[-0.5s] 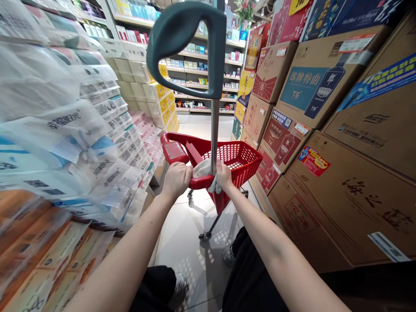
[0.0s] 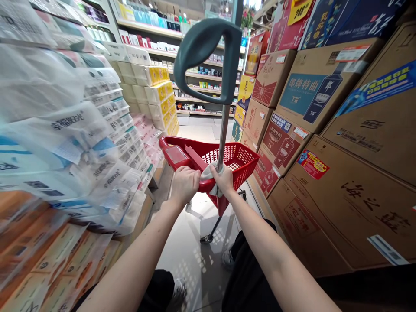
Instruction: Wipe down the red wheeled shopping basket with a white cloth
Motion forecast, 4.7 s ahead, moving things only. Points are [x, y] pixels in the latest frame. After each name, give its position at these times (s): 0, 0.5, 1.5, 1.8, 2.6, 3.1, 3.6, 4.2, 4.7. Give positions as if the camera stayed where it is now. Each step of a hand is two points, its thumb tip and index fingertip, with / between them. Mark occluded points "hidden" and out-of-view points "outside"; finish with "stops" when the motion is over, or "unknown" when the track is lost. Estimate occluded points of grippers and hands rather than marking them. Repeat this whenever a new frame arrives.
white cloth: [213, 175] [227, 170] [222, 182] [205, 174] [236, 181] [236, 182] [235, 180] [238, 176] hidden
left hand: [200, 175]/[200, 183] [208, 171]/[205, 181] [190, 163]/[198, 154] [194, 166]/[199, 157] [186, 159]/[187, 151] [191, 162]/[190, 154] [196, 164]/[192, 156] [199, 165]/[196, 166] [200, 165]/[195, 169]
right hand: [213, 166]/[214, 167] [224, 182]/[225, 172] [197, 181]/[200, 173] [208, 169]/[207, 174] [214, 173]/[217, 172] [221, 165]/[223, 173] [221, 160]/[221, 165] [215, 157]/[217, 165] unknown

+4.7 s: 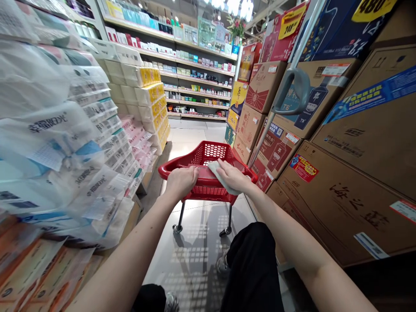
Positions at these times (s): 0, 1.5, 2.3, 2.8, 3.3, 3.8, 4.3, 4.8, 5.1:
white cloth: hidden [231, 168] [229, 172] [241, 168] [237, 171] [249, 178] [242, 171] [234, 172] [237, 170]

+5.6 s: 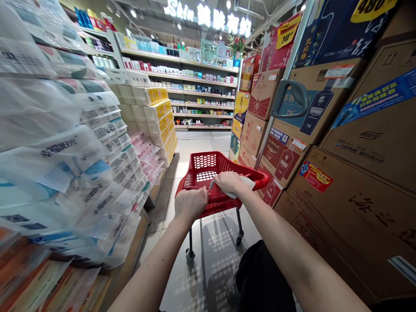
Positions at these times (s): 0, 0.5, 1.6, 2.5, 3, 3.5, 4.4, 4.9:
red wheeled shopping basket: [212, 184] [211, 184] [210, 184] [209, 183] [205, 184] [201, 184] [194, 185] [188, 185]
white cloth: [237, 185] [238, 185] [243, 184] [242, 190] [234, 182] [227, 182] [216, 181] [212, 185]
left hand: [206, 189]/[200, 198] [203, 189]/[196, 198] [203, 189]/[197, 198] [201, 189]/[194, 198] [198, 189]/[191, 197] [195, 189]/[189, 198] [186, 188]/[178, 198] [177, 191]/[170, 201]
right hand: [215, 176]/[219, 184] [212, 181]/[215, 184] [229, 177]/[227, 178] [232, 171]/[232, 177] [216, 181]/[215, 172] unknown

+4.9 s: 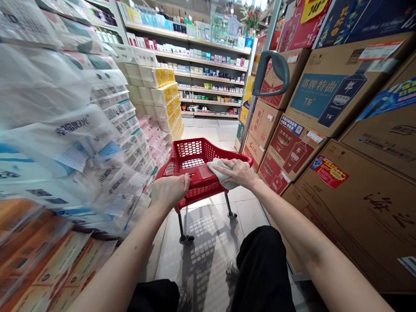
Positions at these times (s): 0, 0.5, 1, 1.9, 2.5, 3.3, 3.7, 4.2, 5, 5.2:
red wheeled shopping basket: [200, 172] [201, 174] [195, 176] [193, 179] [196, 178] [196, 178] [198, 178] [198, 178] [196, 180] [193, 181]
white cloth: [223, 172] [216, 174] [210, 181] [205, 182] [207, 185] [222, 180] [227, 178] [228, 182] [219, 181] [216, 183]
left hand: [189, 176]/[181, 186] [188, 178]/[180, 187] [179, 182]/[170, 191] [176, 187]/[167, 196] [177, 185]/[168, 195] [180, 186]/[172, 196] [180, 187]/[170, 197] [177, 187]/[168, 197] [184, 190]/[176, 200] [181, 191]/[178, 197]
right hand: [222, 182]/[215, 167] [207, 185]/[198, 175] [205, 182]/[203, 167] [191, 169]/[196, 175] [192, 175]/[196, 177] [201, 175]/[206, 171] [219, 178]/[219, 165] [223, 167]/[225, 172] [196, 175]/[202, 177] [198, 172]/[204, 178]

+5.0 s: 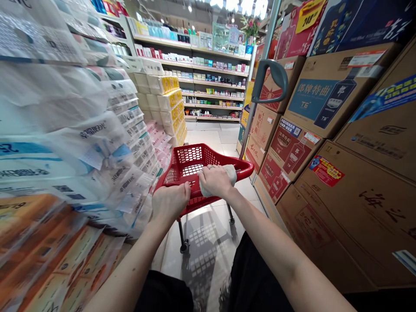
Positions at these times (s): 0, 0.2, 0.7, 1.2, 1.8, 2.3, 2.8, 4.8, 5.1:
red wheeled shopping basket: [200, 177] [197, 178] [199, 178] [207, 177] [210, 175] [207, 176] [209, 175] [213, 175] [214, 174]
white cloth: [220, 179] [217, 180] [226, 175] [225, 178] [230, 173] [227, 173] [239, 168] [230, 175] [233, 174]
left hand: [189, 186]/[181, 195] [187, 186]/[184, 192] [179, 182]/[179, 196] [186, 176]/[186, 191] [189, 175]/[190, 187] [186, 176]/[188, 188] [191, 173]/[192, 186] [197, 173]/[200, 168] [201, 173]/[207, 176]
right hand: [200, 172]/[204, 175] [201, 170]/[206, 176] [205, 170]/[208, 174] [197, 181]/[204, 185] [208, 175]/[210, 173] [211, 171]/[210, 168] [221, 161]/[224, 166] [207, 179]/[216, 183] [214, 178]/[219, 183]

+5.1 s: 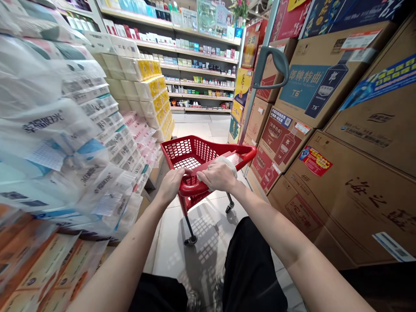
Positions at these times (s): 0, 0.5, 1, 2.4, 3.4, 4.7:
red wheeled shopping basket: [200, 170] [200, 170] [200, 170] [202, 170] [192, 173] [179, 182]
white cloth: [221, 169] [218, 171] [218, 173] [237, 176] [239, 169] [249, 165]
right hand: [199, 175]/[206, 179] [195, 182]/[198, 182] [193, 186]/[197, 182] [215, 176]/[217, 181] [226, 162]/[230, 170] [236, 178]/[234, 173]

